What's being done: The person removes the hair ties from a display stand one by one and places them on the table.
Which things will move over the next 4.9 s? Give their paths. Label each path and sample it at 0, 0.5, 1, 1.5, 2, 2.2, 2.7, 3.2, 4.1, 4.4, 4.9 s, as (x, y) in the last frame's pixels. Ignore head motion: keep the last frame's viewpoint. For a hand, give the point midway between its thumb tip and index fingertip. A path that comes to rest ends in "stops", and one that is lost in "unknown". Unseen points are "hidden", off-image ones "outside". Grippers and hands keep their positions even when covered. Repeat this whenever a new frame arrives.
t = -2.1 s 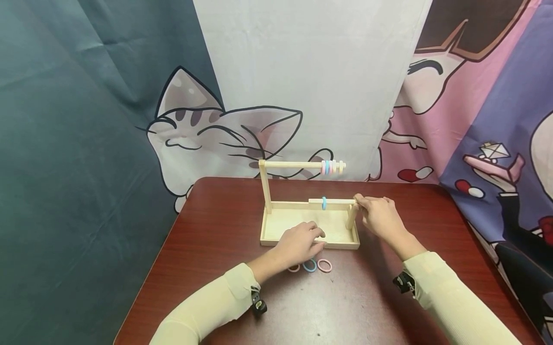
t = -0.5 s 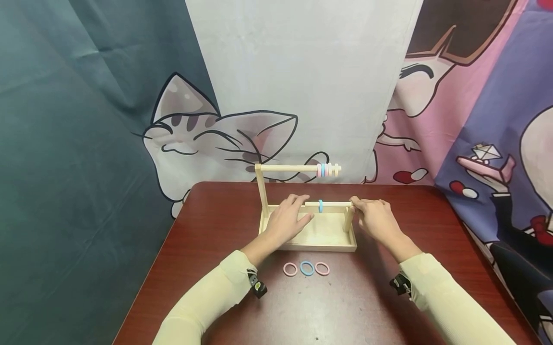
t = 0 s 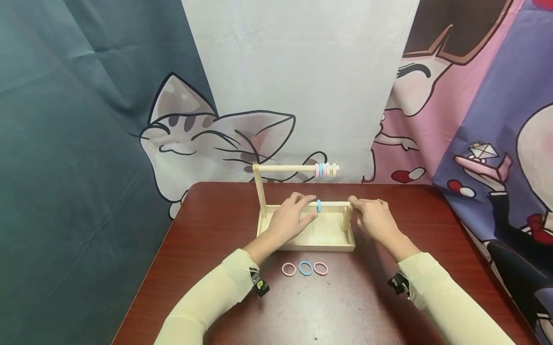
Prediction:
blue hair tie: (319, 206) (319, 206) (318, 205) (313, 204) (308, 204) (305, 204) (300, 207) (298, 215) (315, 236) (321, 243) (329, 255)
left hand: (317, 206) (321, 205) (320, 205) (315, 205) (309, 205) (307, 205) (302, 208) (300, 215) (318, 238) (324, 245) (331, 258)

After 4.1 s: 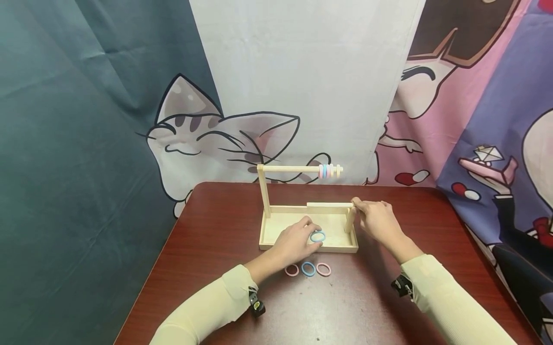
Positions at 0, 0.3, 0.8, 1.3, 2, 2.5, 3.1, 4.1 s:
blue hair tie: (318, 237) (324, 243) (332, 256) (338, 263) (341, 269) stops
left hand: (321, 238) (328, 246) (334, 259) (339, 267) (342, 274) (341, 274) (344, 273) (331, 244)

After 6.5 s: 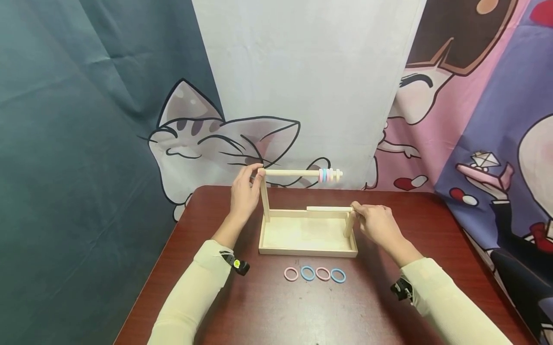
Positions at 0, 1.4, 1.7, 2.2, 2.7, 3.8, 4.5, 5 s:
pale yellow hair tie: (338, 175) (338, 175) (338, 175) (338, 175) (344, 174) (353, 199) (358, 216) (359, 229)
right hand: (356, 214) (343, 179) (338, 175) (336, 176) (342, 175) (349, 201) (354, 217) (356, 232)

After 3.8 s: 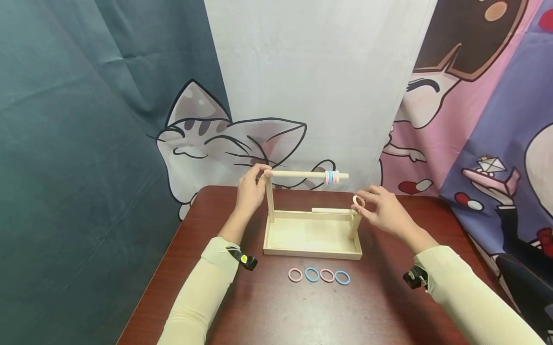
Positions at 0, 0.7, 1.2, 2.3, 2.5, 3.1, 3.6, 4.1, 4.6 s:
pale yellow hair tie: (359, 201) (363, 218) (364, 231) (361, 266) (362, 271) (362, 276) stops
right hand: (354, 203) (360, 219) (361, 234) (356, 269) (357, 274) (356, 280) (356, 279) (359, 267) (363, 248)

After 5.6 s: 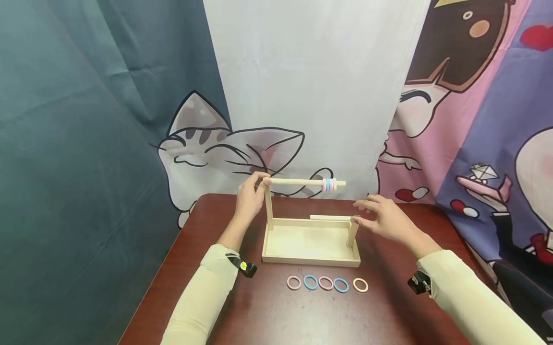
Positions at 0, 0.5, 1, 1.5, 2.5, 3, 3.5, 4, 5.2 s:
pale yellow hair tie: (334, 185) (334, 185) (334, 185) (334, 185) (337, 185) (343, 184) (348, 186) (352, 191) (349, 212)
right hand: (354, 215) (348, 198) (342, 189) (335, 186) (335, 185) (340, 185) (346, 186) (350, 191) (345, 216)

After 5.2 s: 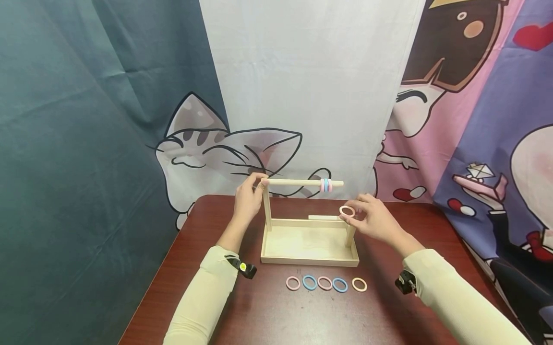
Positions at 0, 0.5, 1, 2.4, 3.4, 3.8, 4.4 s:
pale yellow hair tie: (347, 212) (344, 219) (340, 226) (322, 252) (303, 282) (297, 294) (294, 304)
right hand: (343, 215) (342, 223) (336, 231) (318, 256) (298, 286) (292, 299) (289, 309)

